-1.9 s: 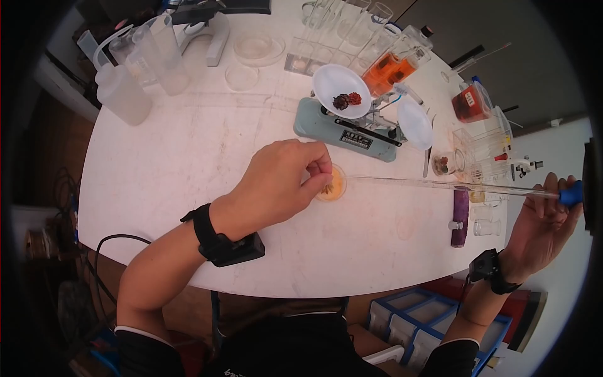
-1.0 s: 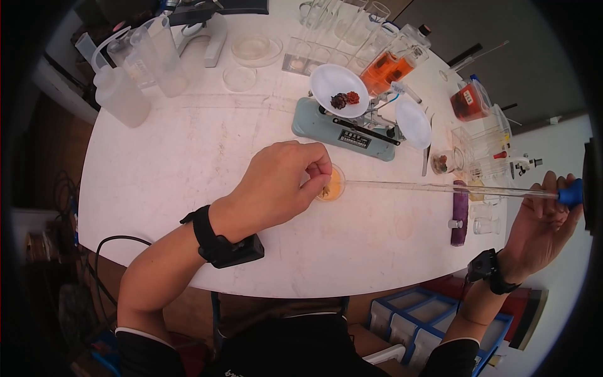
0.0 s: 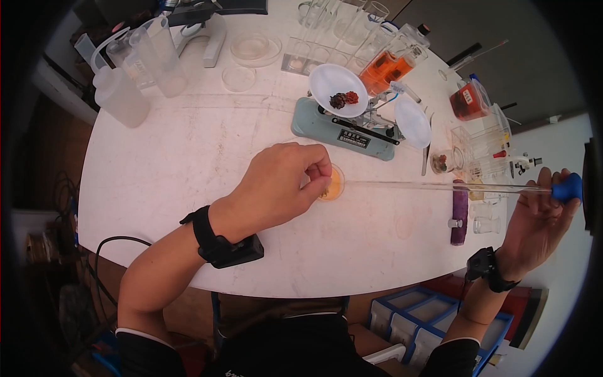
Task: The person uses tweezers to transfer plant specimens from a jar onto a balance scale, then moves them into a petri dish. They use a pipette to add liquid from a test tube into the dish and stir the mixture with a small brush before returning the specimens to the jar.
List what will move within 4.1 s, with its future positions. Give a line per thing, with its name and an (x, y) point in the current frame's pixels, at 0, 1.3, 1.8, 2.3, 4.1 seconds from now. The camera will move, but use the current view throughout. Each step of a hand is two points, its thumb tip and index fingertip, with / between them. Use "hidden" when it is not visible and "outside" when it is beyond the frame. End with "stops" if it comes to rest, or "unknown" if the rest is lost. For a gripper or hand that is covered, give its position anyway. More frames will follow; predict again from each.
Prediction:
small brown plant sprig: (324, 193) (325, 193) (326, 190) (329, 189) (323, 180)
left hand: (322, 182)/(319, 177) (322, 183)/(318, 178) (323, 180)/(321, 174) (326, 179)/(322, 174) (302, 148)/(306, 152)
right hand: (572, 202)/(559, 162) (575, 209)/(561, 167) (575, 215)/(562, 169) (581, 226)/(571, 178) unknown

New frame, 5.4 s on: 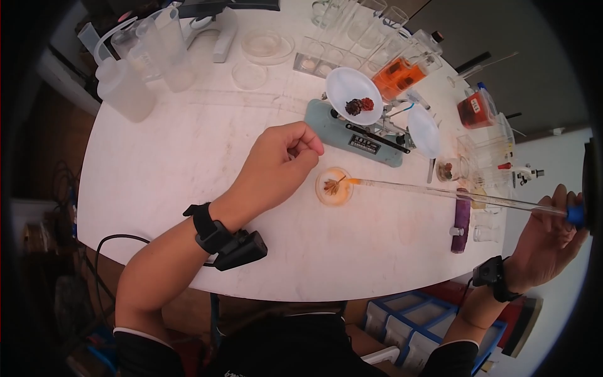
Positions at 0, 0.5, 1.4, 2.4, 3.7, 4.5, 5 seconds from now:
glass pipette with blue bulb: (465, 196) (461, 192) (463, 195) (464, 199) (466, 211) (473, 208) (473, 207)
right hand: (582, 231)/(577, 193) (573, 213)/(570, 183) stops

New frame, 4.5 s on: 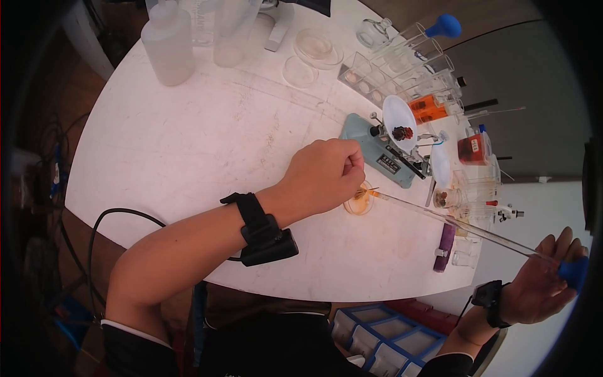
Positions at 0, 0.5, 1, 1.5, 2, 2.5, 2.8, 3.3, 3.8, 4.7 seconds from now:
glass pipette with blue bulb: (476, 230) (476, 229) (474, 243) (466, 239) (462, 231) (463, 232) (465, 232) (465, 232) (464, 232) (470, 233)

